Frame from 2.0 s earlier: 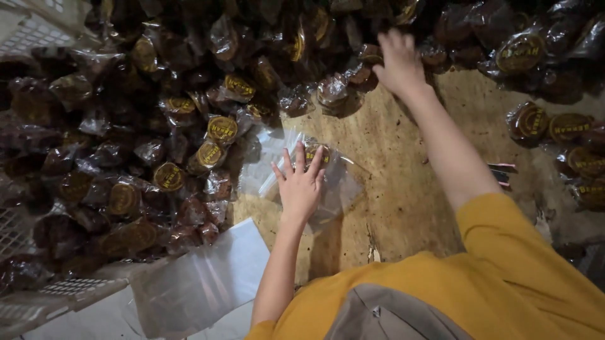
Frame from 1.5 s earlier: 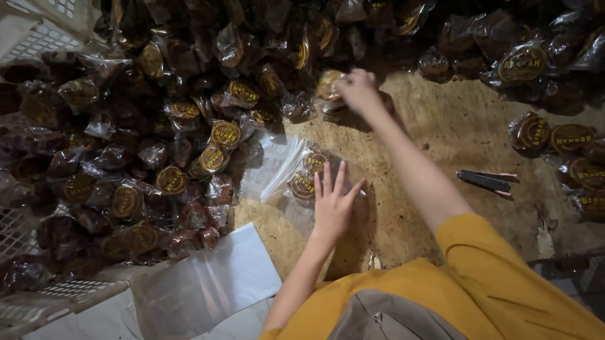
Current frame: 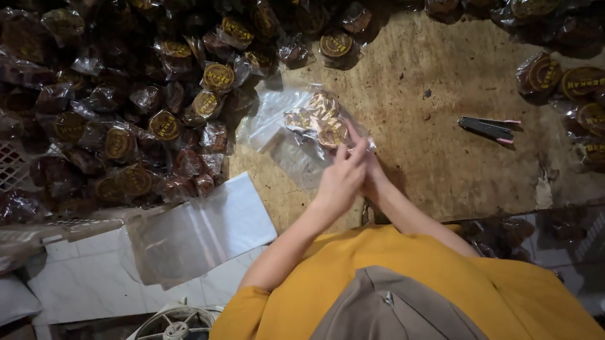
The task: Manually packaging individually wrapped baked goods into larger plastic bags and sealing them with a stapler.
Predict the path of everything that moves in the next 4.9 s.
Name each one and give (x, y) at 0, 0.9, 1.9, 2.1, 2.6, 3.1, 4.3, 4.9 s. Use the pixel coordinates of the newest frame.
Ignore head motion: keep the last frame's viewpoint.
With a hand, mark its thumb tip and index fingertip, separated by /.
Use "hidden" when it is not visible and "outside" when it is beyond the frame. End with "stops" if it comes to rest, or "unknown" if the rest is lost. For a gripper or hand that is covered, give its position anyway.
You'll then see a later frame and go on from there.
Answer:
clear plastic bag of cakes: (326, 127) (337, 139) (348, 126) (345, 127) (343, 126) (331, 117) (338, 117) (339, 124)
wrapped brown cake with yellow label: (332, 132) (332, 154) (341, 115) (339, 114) (321, 98) (321, 94) (327, 100) (327, 100)
wrapped brown cake with yellow label: (337, 48) (337, 48) (337, 48) (337, 48) (337, 48) (343, 35) (369, 153) (362, 136)
left hand: (355, 165)/(367, 152) (311, 115)/(306, 99) (337, 123)/(337, 97) (343, 128)/(344, 103) (335, 120)/(339, 96) (337, 120)/(340, 95) (384, 176)/(396, 165) (377, 177)/(351, 132)
right hand: (344, 143)/(344, 123) (335, 158)/(329, 142) (342, 151)/(344, 125) (348, 153)/(352, 148) (401, 169)/(377, 167) (339, 46)/(352, 30) (369, 146)/(381, 135) (354, 147)/(360, 129)

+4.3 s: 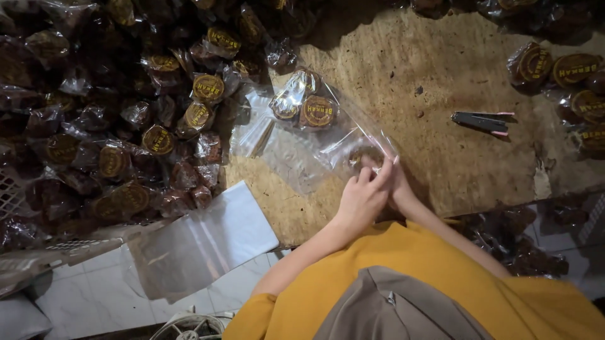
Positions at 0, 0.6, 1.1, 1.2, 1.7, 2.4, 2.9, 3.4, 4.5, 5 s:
wrapped brown cake with yellow label: (363, 159) (355, 141) (329, 143) (328, 141) (325, 134) (317, 140) (324, 143) stops
wrapped brown cake with yellow label: (529, 65) (529, 65) (529, 65) (529, 65) (529, 65) (529, 65) (558, 74) (489, 85) (368, 145) (363, 134)
wrapped brown cake with oval yellow label: (576, 70) (576, 70) (576, 70) (576, 70) (576, 70) hidden hidden (529, 63) (513, 71) (513, 71)
left hand: (379, 182)/(390, 170) (373, 182)/(344, 139) (381, 185)/(341, 138) (383, 184)/(342, 138) (381, 177)/(337, 138) (382, 170)/(342, 130) (391, 190)/(372, 143) (377, 190)/(377, 189) (379, 177)/(367, 133) (388, 179)/(374, 127)
right hand: (363, 151)/(374, 139) (347, 152)/(352, 134) (353, 165)/(354, 159) (352, 159)/(352, 152) (345, 148)/(333, 126) (530, 62)/(563, 35) (590, 55)/outside (473, 99)/(497, 80) (371, 155)/(385, 142) (372, 168)/(381, 161)

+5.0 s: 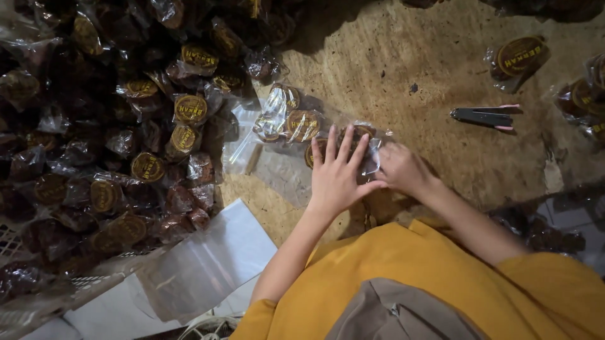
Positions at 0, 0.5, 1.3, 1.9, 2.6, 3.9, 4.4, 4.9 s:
clear plastic bag of cakes: (323, 134) (319, 126) (323, 128) (319, 129) (311, 121) (299, 119) (278, 155) (376, 177)
wrapped brown cake with yellow label: (302, 126) (302, 126) (302, 126) (297, 123) hidden (280, 117) hidden hidden
wrapped brown cake with yellow label: (319, 154) hidden hidden hidden hidden (303, 137) hidden hidden
wrapped brown cake with yellow label: (359, 140) (359, 132) (360, 132) (327, 118) (320, 108) (311, 105) hidden hidden
left hand: (389, 189)/(369, 135) (378, 146)/(359, 110) (376, 154)/(362, 113) (378, 162)/(356, 112) (324, 127)/(320, 100) (346, 160)/(316, 132) (307, 170)/(245, 130) (361, 205)/(332, 161)
right hand: (372, 171)/(382, 162) (368, 156)/(378, 156) (368, 160)/(373, 154) (353, 153)/(362, 141) (343, 124)/(342, 122) (349, 144)/(338, 123) (297, 204)/(313, 193) (394, 173)/(393, 134)

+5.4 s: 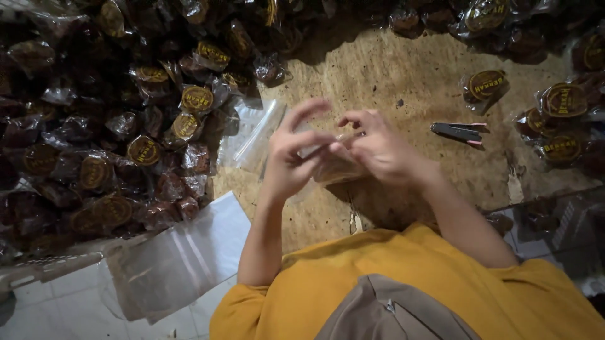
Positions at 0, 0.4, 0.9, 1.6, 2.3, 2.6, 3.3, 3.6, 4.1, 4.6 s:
clear plastic bag of cakes: (337, 161) (337, 169) (349, 154) (355, 143) (333, 115) (345, 119) (354, 121) (350, 126) (346, 137) (342, 117)
black and pink stapler: (458, 133) (458, 133) (458, 133) (458, 133) (458, 133) (458, 133) (401, 138) (371, 146) (357, 150) (409, 129)
left hand: (341, 144)/(338, 142) (321, 154)/(302, 148) (348, 156)/(337, 153) (343, 148)/(348, 141) (319, 112)/(312, 93) (323, 130)/(331, 128) (355, 142)/(345, 142) (356, 154)/(353, 151) (351, 170)/(326, 155) (336, 116)/(325, 113)
right hand: (343, 159)/(342, 149) (342, 155)/(347, 152) (356, 153)/(352, 140) (365, 142)/(365, 140) (349, 119)/(344, 102) (344, 128)/(349, 125) (404, 135)/(398, 132) (353, 136)/(361, 141) (358, 158)/(346, 149) (405, 129)/(413, 118)

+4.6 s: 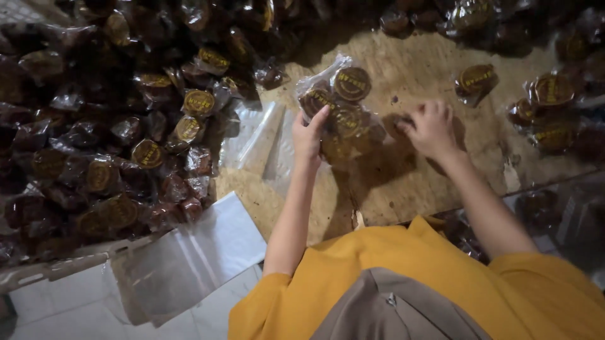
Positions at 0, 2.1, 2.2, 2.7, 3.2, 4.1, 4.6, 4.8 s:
black and pink stapler: (406, 123) (421, 110) (421, 110) (421, 110) (421, 110) hidden hidden hidden
clear plastic bag: hidden (292, 138) (293, 137) (289, 141) (289, 119) (295, 146) (276, 144) (280, 150)
left hand: (334, 107)/(324, 106) (330, 162)/(306, 142) (330, 160)/(307, 140) (328, 162)/(306, 144) (325, 148)/(305, 127) (333, 165)/(311, 145) (326, 160)/(305, 148) (331, 165)/(308, 153)
right hand: (402, 123)/(409, 113) outside unknown

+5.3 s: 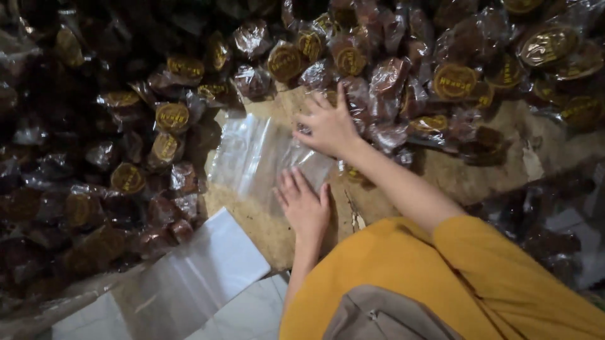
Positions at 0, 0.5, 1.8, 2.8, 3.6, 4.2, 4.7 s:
clear plastic bag: (288, 165) (282, 168) (179, 149) (305, 170) (313, 176) (301, 174) (303, 175)
wrapped brown cake with yellow label: (352, 172) (352, 172) (345, 161) (343, 199) (325, 186) (308, 180) (314, 181)
wrapped brown cake with yellow label: (353, 105) (353, 105) (353, 105) (353, 105) (353, 105) (373, 114) (372, 183)
wrapped brown cake: (307, 130) (366, 132) (366, 132) (366, 132) (366, 132) hidden hidden
left hand: (326, 188)/(292, 172) (310, 185)/(296, 158) (149, 158)/(159, 162) (317, 204)/(322, 185) (342, 202)/(353, 192) (329, 187)/(324, 167) (335, 180)/(330, 157)
right hand: (291, 138)/(295, 123) (483, 142)/(516, 125) (334, 174)/(327, 160) (344, 184)/(329, 183) (360, 185)/(361, 187) (367, 164)/(366, 130) (371, 189)/(353, 170)

